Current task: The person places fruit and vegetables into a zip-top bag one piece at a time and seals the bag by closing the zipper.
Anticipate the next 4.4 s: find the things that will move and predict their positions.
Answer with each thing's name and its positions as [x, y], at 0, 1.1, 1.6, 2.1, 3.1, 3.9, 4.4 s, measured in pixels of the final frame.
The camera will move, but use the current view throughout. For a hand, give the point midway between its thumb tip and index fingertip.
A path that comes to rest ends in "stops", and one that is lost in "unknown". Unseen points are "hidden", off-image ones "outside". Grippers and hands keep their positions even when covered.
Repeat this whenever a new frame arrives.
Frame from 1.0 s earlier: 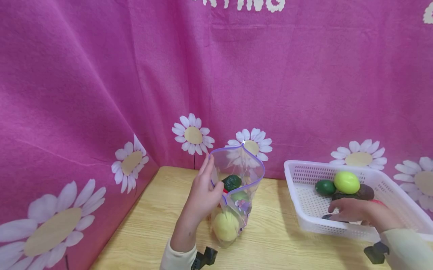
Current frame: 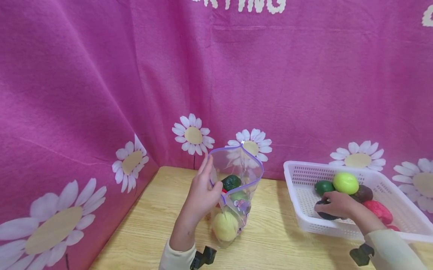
dark avocado: hidden [268, 161] [243, 168] [244, 175] [240, 185] stops

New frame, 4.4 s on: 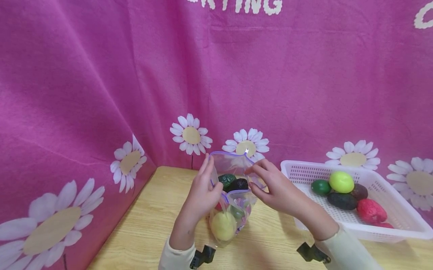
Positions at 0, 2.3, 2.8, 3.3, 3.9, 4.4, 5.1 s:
red wax apple: [371, 211] [371, 211] [360, 205] [361, 183] [258, 153] [239, 157] [231, 192]

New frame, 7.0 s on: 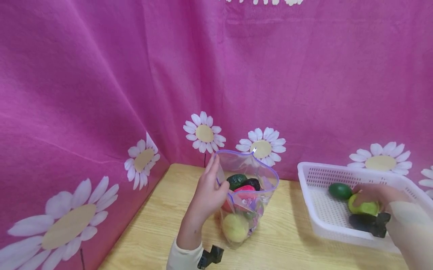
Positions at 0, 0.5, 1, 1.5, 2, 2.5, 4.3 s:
clear zip-top bag with purple zipper: [244, 197] [244, 198] [246, 198] [246, 200] [244, 199] [244, 201] [262, 204]
bright green pear: [363, 205] [341, 190] [314, 172] [283, 151] [258, 163] [250, 186] [250, 186]
left hand: [226, 166] [226, 166] [228, 166] [229, 167] [228, 166] [227, 166] [248, 175]

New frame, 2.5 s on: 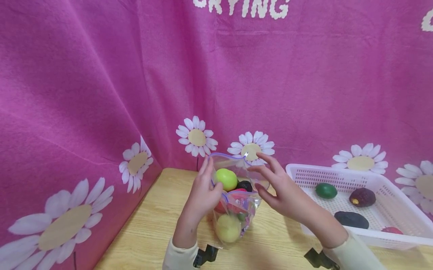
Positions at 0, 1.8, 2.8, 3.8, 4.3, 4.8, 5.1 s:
clear zip-top bag with purple zipper: [235, 200] [253, 203] stops
small red fruit: [392, 231] hidden [366, 197] [266, 194] stops
left hand: [219, 168] [239, 176] stops
right hand: [254, 177] [350, 189] [356, 197] [258, 162] [279, 170] [282, 181] [293, 185]

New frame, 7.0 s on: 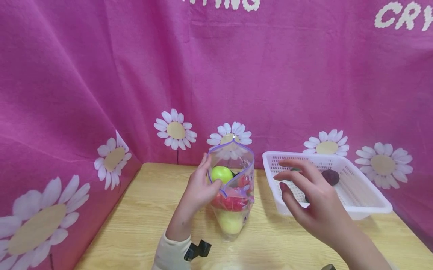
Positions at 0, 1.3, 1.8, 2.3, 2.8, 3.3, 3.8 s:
dark oblong avocado: hidden hidden hidden [314, 191] [284, 145] [238, 153] [241, 153]

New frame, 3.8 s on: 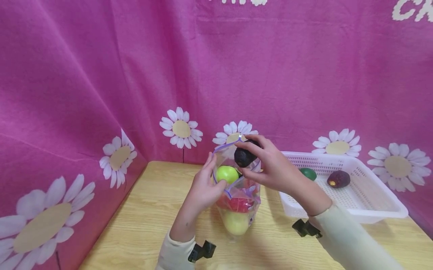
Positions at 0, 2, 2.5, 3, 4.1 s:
dark oblong avocado: [247, 153] [238, 175] stops
dark green lime: [307, 175] hidden [305, 183] [300, 167] [236, 157]

